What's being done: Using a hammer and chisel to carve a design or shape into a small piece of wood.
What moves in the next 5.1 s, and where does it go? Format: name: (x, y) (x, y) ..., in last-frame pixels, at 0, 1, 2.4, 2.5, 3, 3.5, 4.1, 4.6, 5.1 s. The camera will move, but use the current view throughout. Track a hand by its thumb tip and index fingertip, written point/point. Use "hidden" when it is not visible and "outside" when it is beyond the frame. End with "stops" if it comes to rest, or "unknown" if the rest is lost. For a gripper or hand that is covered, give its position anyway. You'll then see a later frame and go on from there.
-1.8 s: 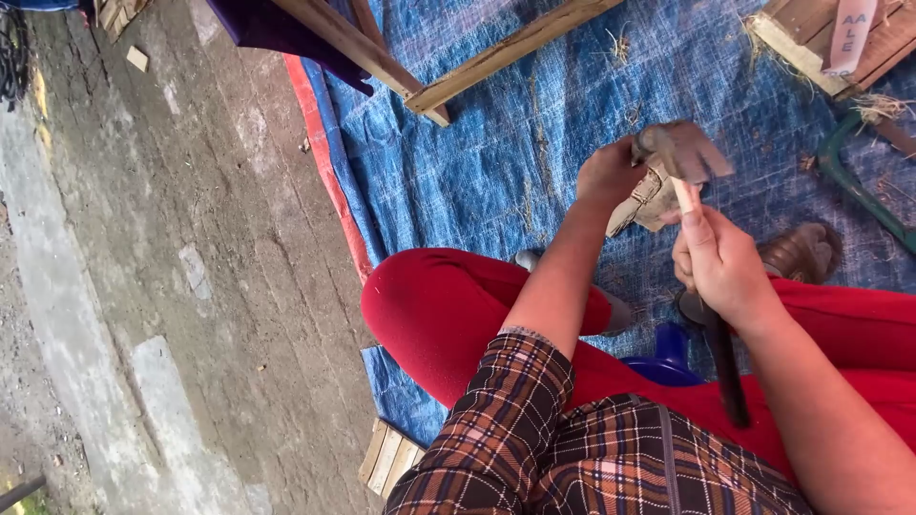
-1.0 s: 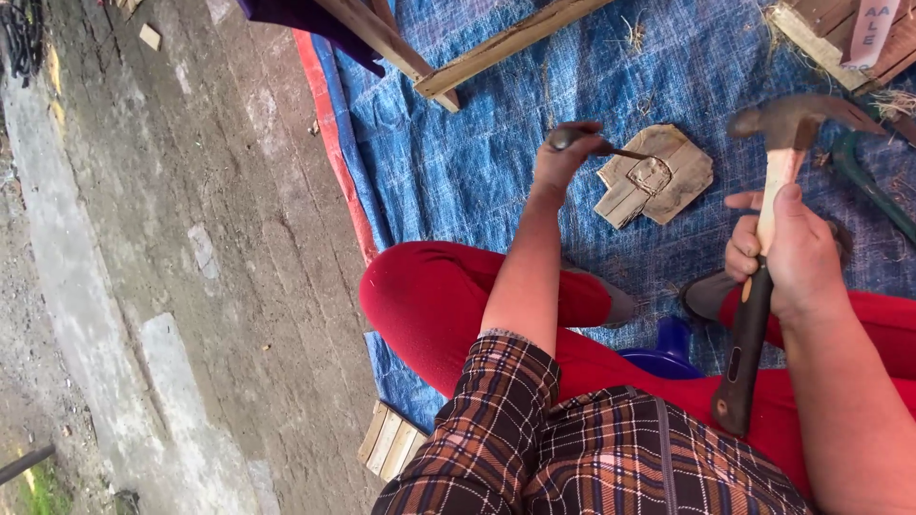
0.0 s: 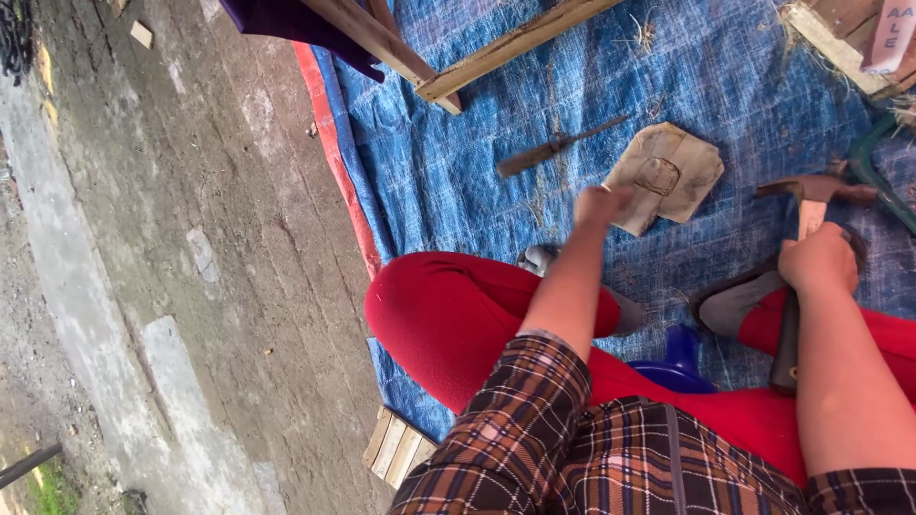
claw hammer with black grip: (806, 243) (734, 263) stops
small carved wooden board: (661, 177) (664, 167) (740, 172) (740, 174) (749, 161) (726, 162) (740, 164) (692, 182) (688, 188)
left hand: (625, 195)/(612, 205) (654, 193)/(625, 175) (682, 184)/(677, 159) (678, 189)/(678, 160) (678, 201)/(684, 169) (663, 203)/(668, 164) (670, 190)/(691, 162) (574, 184)/(558, 148) (528, 140)/(538, 166)
right hand: (791, 243)/(822, 241) (709, 187)/(701, 194) (777, 172)/(778, 139) (777, 172)/(784, 140) (767, 187)/(798, 139) (773, 186)/(882, 101) (837, 149)/(819, 119) (736, 189)/(749, 161) (734, 233)/(803, 192)

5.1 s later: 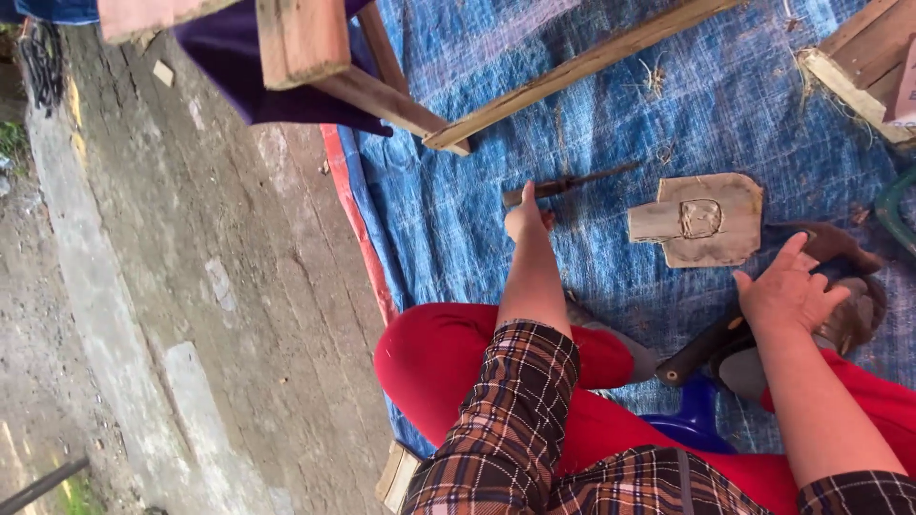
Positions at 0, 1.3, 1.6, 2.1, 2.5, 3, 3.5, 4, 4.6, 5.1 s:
claw hammer with black grip: (753, 312) outside outside outside outside (898, 395) (844, 369) (898, 373) (881, 370) (887, 379)
chisel with dark handle: (565, 185) (734, 217) (732, 221) (733, 221) (758, 215) (761, 220) (756, 216) (731, 201) (725, 205) (732, 210)
left hand: (527, 182)/(539, 207) (736, 224)/(741, 196) (733, 227)/(737, 199) (737, 228)/(734, 198) (758, 225)/(753, 192) (759, 229)/(755, 196) (753, 228)/(750, 202) (745, 214)/(729, 178) (739, 207)/(718, 186) (740, 212)/(720, 191)
right hand: (741, 275)/(808, 235) outside outside outside (865, 360)/(871, 323) (852, 342)/(850, 303) (828, 320)/(815, 284) (875, 338)/(856, 316) (860, 334)/(846, 320) (865, 341)/(864, 299)

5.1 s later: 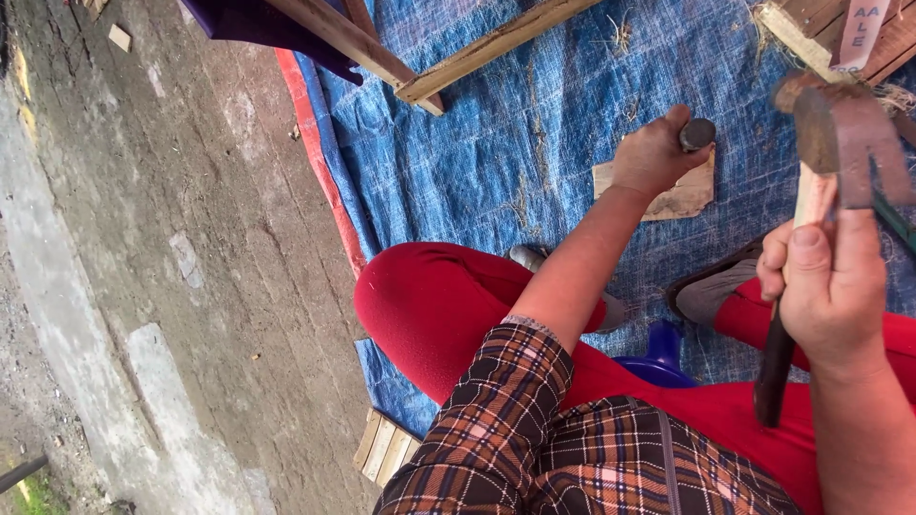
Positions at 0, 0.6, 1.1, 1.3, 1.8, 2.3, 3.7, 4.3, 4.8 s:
claw hammer with black grip: (809, 222) (787, 228) (811, 220) (817, 221) (837, 233) (802, 214) (763, 257) (797, 236) (820, 246)
chisel with dark handle: (694, 136) (701, 146) (693, 142) (689, 136) (699, 140) (695, 134) (701, 154) stops
left hand: (705, 146)/(686, 127) (703, 157)/(687, 143) (702, 155)/(695, 132) (703, 151)/(694, 132) (704, 154)/(697, 139) (699, 160)/(694, 139) (702, 168)/(700, 151) (695, 165)/(694, 152) (694, 173)/(696, 153)
right hand: (805, 230)/(805, 189) (782, 243)/(808, 177) (807, 233)/(815, 179) (814, 235)/(814, 187) (831, 247)/(827, 222) (796, 232)/(797, 195) (757, 234)/(765, 182) (793, 251)/(792, 213) (801, 273)/(820, 213)

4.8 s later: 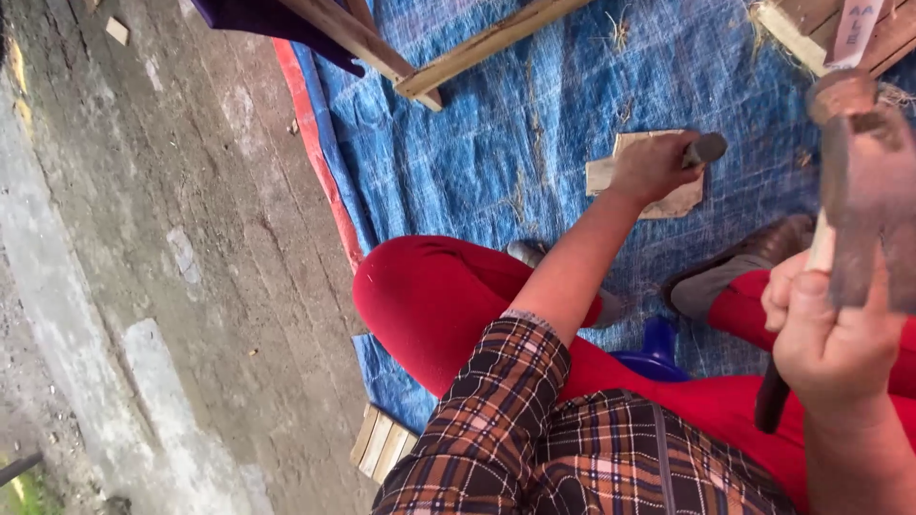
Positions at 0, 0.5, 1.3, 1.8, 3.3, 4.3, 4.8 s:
claw hammer with black grip: (822, 248) (792, 250) (803, 244) (778, 239) (786, 246) (771, 233) (735, 220)
chisel with dark handle: (703, 150) (698, 160) (701, 159) (703, 162) (642, 119) (654, 132) (655, 128)
left hand: (695, 174)/(698, 155) (690, 176)/(693, 158) (684, 185)/(683, 172) (687, 179)/(687, 166) (661, 126)/(645, 111) (663, 145)/(655, 131) (660, 150)/(653, 131)
right hand: (802, 274)/(823, 215) (775, 264)/(771, 256) (791, 266)/(792, 224) (767, 247)/(773, 194) (786, 218)/(773, 197) (766, 237)/(757, 205) (732, 227)/(729, 176)

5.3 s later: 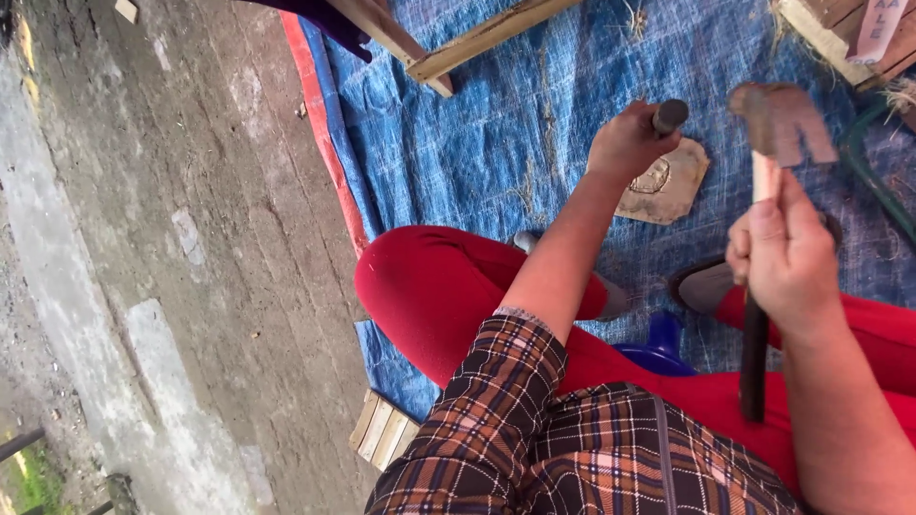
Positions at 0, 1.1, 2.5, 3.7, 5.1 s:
claw hammer with black grip: (766, 215) (814, 223) (794, 203) (813, 217) (821, 217)
right hand: (762, 199)/(763, 152) (823, 192)/(810, 161) (778, 219)/(781, 171) (823, 188)/(812, 157) (827, 198)/(822, 151)

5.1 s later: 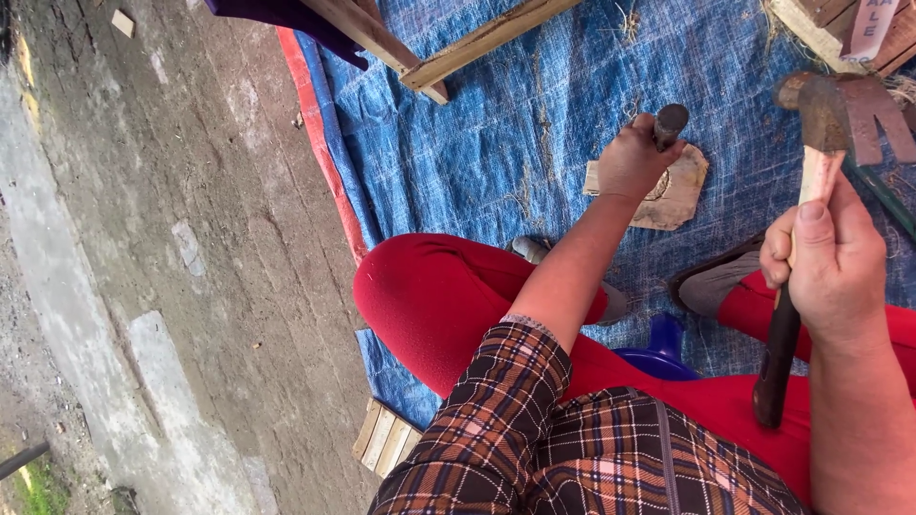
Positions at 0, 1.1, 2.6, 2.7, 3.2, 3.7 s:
claw hammer with black grip: (806, 219) (764, 230) (790, 225) (803, 217) (815, 217) (812, 222)
chisel with dark handle: (667, 127) (669, 149) (613, 140) (595, 150) (635, 126) (670, 142)
left hand: (680, 143)/(657, 138) (672, 160)/(659, 149) (625, 148)/(619, 144) (602, 148)/(600, 148) (651, 145)/(638, 146) (675, 156)/(664, 146)
right hand: (811, 200)/(804, 155) (743, 240)/(760, 187) (800, 209)/(775, 175) (814, 204)/(786, 170) (838, 195)/(804, 166) (819, 214)/(796, 168)

